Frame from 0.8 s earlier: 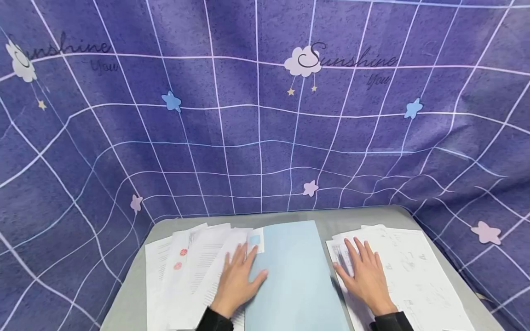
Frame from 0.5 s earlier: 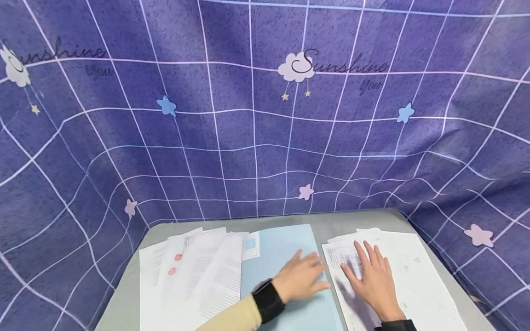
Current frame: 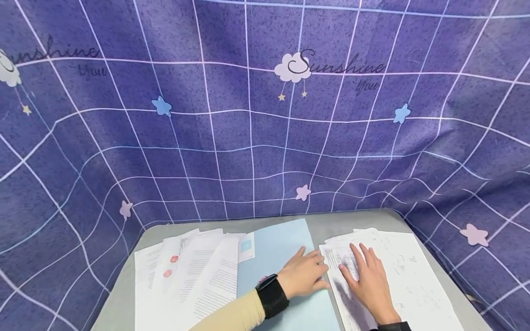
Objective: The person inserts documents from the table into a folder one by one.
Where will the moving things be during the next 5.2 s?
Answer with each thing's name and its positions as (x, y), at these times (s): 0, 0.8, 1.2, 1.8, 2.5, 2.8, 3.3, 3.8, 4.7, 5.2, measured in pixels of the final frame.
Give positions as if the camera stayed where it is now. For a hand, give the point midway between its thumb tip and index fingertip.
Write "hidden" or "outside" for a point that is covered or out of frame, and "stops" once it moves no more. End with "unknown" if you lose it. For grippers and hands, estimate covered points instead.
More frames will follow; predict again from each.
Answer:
light blue clip folder: (283, 276) (246, 281) (238, 288) stops
left hand: (321, 280) (218, 253) (161, 267) (170, 297) (234, 294) (235, 296) (240, 287) stops
right hand: (340, 256) (284, 294) stops

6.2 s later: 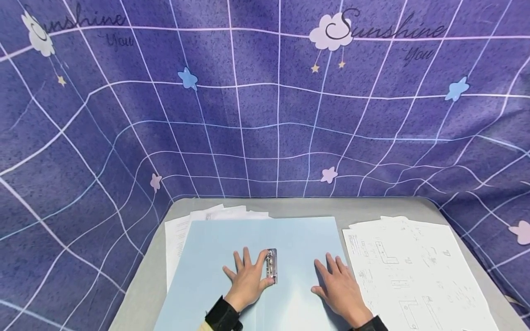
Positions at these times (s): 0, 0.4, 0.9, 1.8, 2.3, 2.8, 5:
left hand: (266, 265) (266, 266) (263, 267) (260, 253) (262, 235) (265, 235) (263, 285)

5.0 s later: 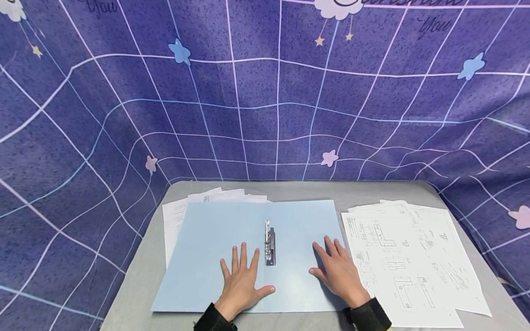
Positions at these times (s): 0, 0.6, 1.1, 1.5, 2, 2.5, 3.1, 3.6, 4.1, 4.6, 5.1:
technical drawing sheet with red stamp: (397, 263) (397, 263) (397, 263) (397, 263) (397, 264) (391, 259) (414, 250) (389, 227) (328, 239) (322, 248) (321, 246)
right hand: (306, 258) (314, 249) (385, 239) (401, 250) (400, 252) (415, 245) (450, 231) (422, 216) (353, 221) (344, 228) (343, 219)

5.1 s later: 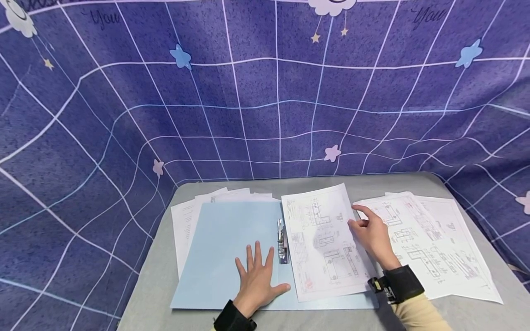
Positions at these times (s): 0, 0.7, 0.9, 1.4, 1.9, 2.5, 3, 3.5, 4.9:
technical drawing sheet with red stamp: (326, 240) (327, 240) (326, 244) (325, 248) (324, 247) (324, 249) (323, 249) stops
right hand: (347, 213) (341, 217) (341, 221) (343, 234) (343, 235) (341, 238) (341, 240) (340, 241) (322, 258)

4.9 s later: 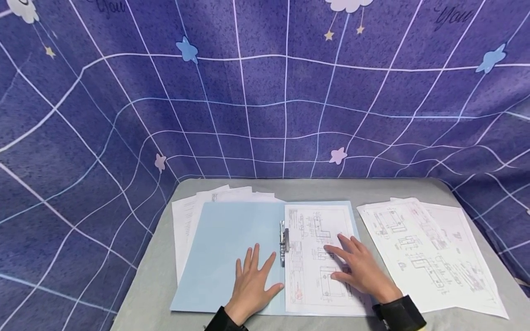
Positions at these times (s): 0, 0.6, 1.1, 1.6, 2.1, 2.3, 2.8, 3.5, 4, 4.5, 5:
right hand: (324, 262) (323, 263) (323, 262) (335, 247) (385, 234) (403, 236) (435, 245) (438, 253) (435, 251) (445, 250) (452, 261)

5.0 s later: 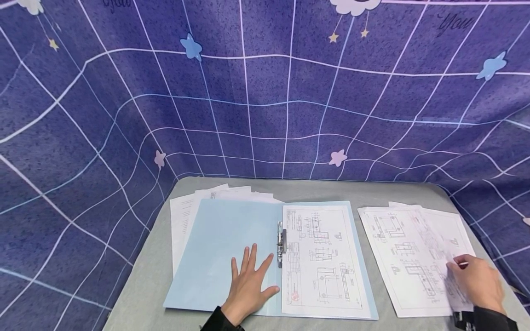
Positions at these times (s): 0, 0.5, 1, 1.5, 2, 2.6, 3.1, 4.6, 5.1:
technical drawing sheet: (412, 257) (411, 257) (416, 250) (421, 232) (401, 234) (371, 237) (352, 242) (324, 251) (323, 252)
right hand: (448, 265) (448, 267) (459, 256) (465, 245) (443, 244) (410, 241) (383, 241) (354, 254) (352, 257)

